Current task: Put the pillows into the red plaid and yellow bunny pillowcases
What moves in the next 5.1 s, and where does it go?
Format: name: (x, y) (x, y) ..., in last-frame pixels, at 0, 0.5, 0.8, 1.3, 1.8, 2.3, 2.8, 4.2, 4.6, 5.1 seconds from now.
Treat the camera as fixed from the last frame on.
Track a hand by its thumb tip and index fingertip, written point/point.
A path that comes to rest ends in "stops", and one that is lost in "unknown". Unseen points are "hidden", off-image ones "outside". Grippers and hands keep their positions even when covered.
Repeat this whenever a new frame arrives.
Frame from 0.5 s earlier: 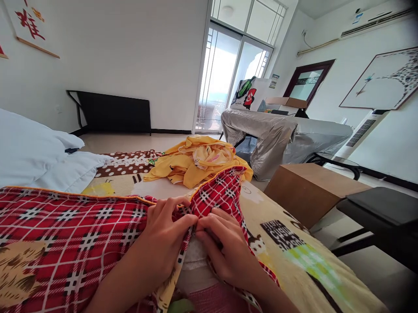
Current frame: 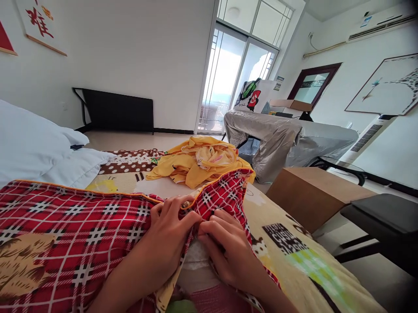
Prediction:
left hand: (184, 228)/(199, 229) (184, 229)/(196, 234) (184, 226)/(194, 233) (183, 240)/(205, 238) (186, 236)/(201, 237) (189, 235)/(202, 238) (190, 231)/(201, 234) (193, 226)/(208, 226) (187, 215)/(197, 223) (177, 205)/(186, 207)
right hand: (201, 235)/(203, 241) (198, 236)/(201, 245) (199, 240)/(199, 248) (204, 239)/(204, 249) (206, 235)/(205, 243) (205, 240)/(205, 248) (204, 241)/(205, 250) (203, 224)/(203, 230) (199, 230)/(201, 237) (197, 240)/(200, 249)

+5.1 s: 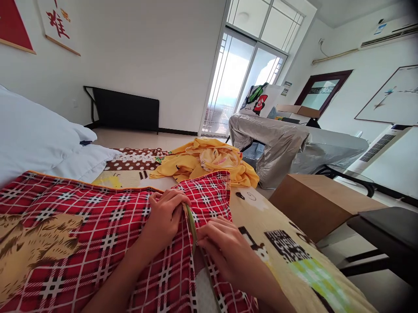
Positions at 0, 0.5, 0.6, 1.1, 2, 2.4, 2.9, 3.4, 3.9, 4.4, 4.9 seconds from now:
red plaid pillowcase with pillow: (124, 237) (124, 237) (123, 238) (121, 238) (126, 236) (133, 241) (146, 256) (142, 242) (135, 245) stops
left hand: (181, 204)/(190, 206) (177, 200)/(187, 202) (175, 198)/(185, 199) (170, 192)/(178, 191) (173, 187)/(179, 187) (193, 210)/(205, 208) (211, 234)/(214, 236) (204, 230)/(207, 237) (204, 236)/(206, 232) (201, 235)/(207, 237) (197, 222)/(201, 220)
right hand: (200, 239)/(203, 248) (198, 242)/(202, 253) (195, 244)/(199, 254) (190, 240)/(193, 249) (192, 234)/(194, 242) (213, 226)/(214, 234) (223, 216)/(221, 223) (220, 213)/(218, 220) (217, 215)/(214, 220) (215, 216)/(213, 225) (217, 216)/(214, 221)

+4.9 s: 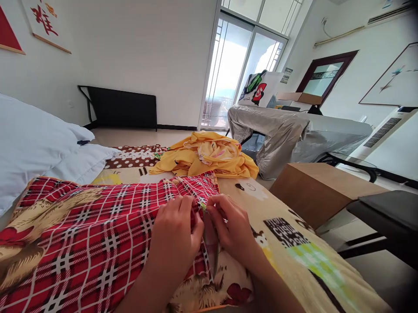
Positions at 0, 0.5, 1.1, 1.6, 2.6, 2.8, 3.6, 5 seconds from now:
red plaid pillowcase with pillow: (131, 238) (129, 240) (125, 242) stops
left hand: (193, 212)/(197, 211) (198, 208)/(213, 204) (196, 208)/(204, 215) (190, 201)/(197, 209) (184, 211)/(191, 210) (199, 235)/(202, 249) (197, 232)/(200, 238) (202, 229)/(206, 238)
right hand: (211, 206)/(208, 211) (207, 209)/(204, 215) (206, 210)/(204, 216) (203, 220)/(205, 229) (201, 213)/(203, 221) (205, 210)/(205, 217) (208, 212)/(207, 218) (213, 205)/(211, 208)

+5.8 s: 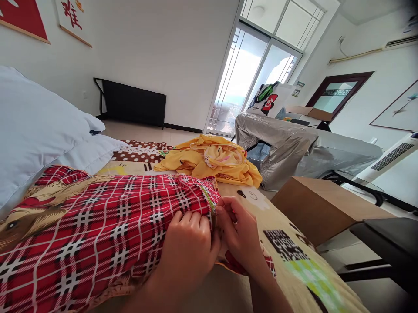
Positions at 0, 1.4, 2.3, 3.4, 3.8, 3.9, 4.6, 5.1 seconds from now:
red plaid pillowcase with pillow: (131, 230) (135, 228) (138, 225) (138, 225) (139, 225) (140, 224) (141, 226) (138, 228)
left hand: (209, 228)/(206, 235) (199, 226)/(208, 223) (209, 231)/(214, 232) (210, 250)/(207, 257) (207, 240)/(199, 258) (205, 236)/(199, 255) (210, 223)/(206, 231) (205, 222)/(206, 234)

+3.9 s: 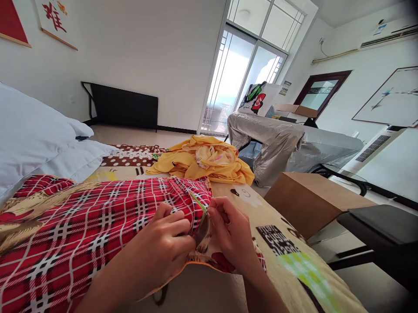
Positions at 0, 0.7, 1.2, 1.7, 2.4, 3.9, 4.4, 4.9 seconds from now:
red plaid pillowcase with pillow: (123, 232) (124, 233) (121, 235) (123, 234) (126, 234) (115, 239) stops
left hand: (192, 239)/(185, 258) (197, 225)/(194, 233) (192, 224)/(194, 236) (197, 220)/(198, 230) (197, 224)/(206, 215) (186, 203)/(191, 211) (184, 202)/(189, 210) (181, 199)/(186, 208)
right hand: (211, 207)/(208, 213) (209, 207)/(207, 213) (207, 209)/(205, 214) (208, 207)/(206, 212) (210, 209)/(207, 212) (192, 236)/(188, 239) (191, 238)/(197, 244) (194, 235)/(192, 240)

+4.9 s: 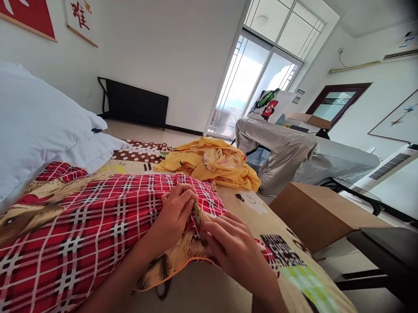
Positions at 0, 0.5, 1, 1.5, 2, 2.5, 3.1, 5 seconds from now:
red plaid pillowcase with pillow: (131, 228) (130, 228) (133, 228) (129, 229) (127, 230) (126, 231) (126, 231) (114, 285)
left hand: (194, 197)/(198, 207) (197, 200)/(202, 212) (195, 196)/(198, 208) (197, 200)/(201, 211) (194, 201)/(200, 210) (192, 198)/(200, 206) (190, 198)/(197, 208) (71, 232)/(82, 209)
right hand: (206, 233)/(203, 238) (206, 248)/(197, 247) (206, 247)/(195, 238) (202, 225)/(198, 224) (206, 229)/(200, 231) (205, 231)/(199, 233) (197, 247)/(202, 257) (179, 267)/(186, 221)

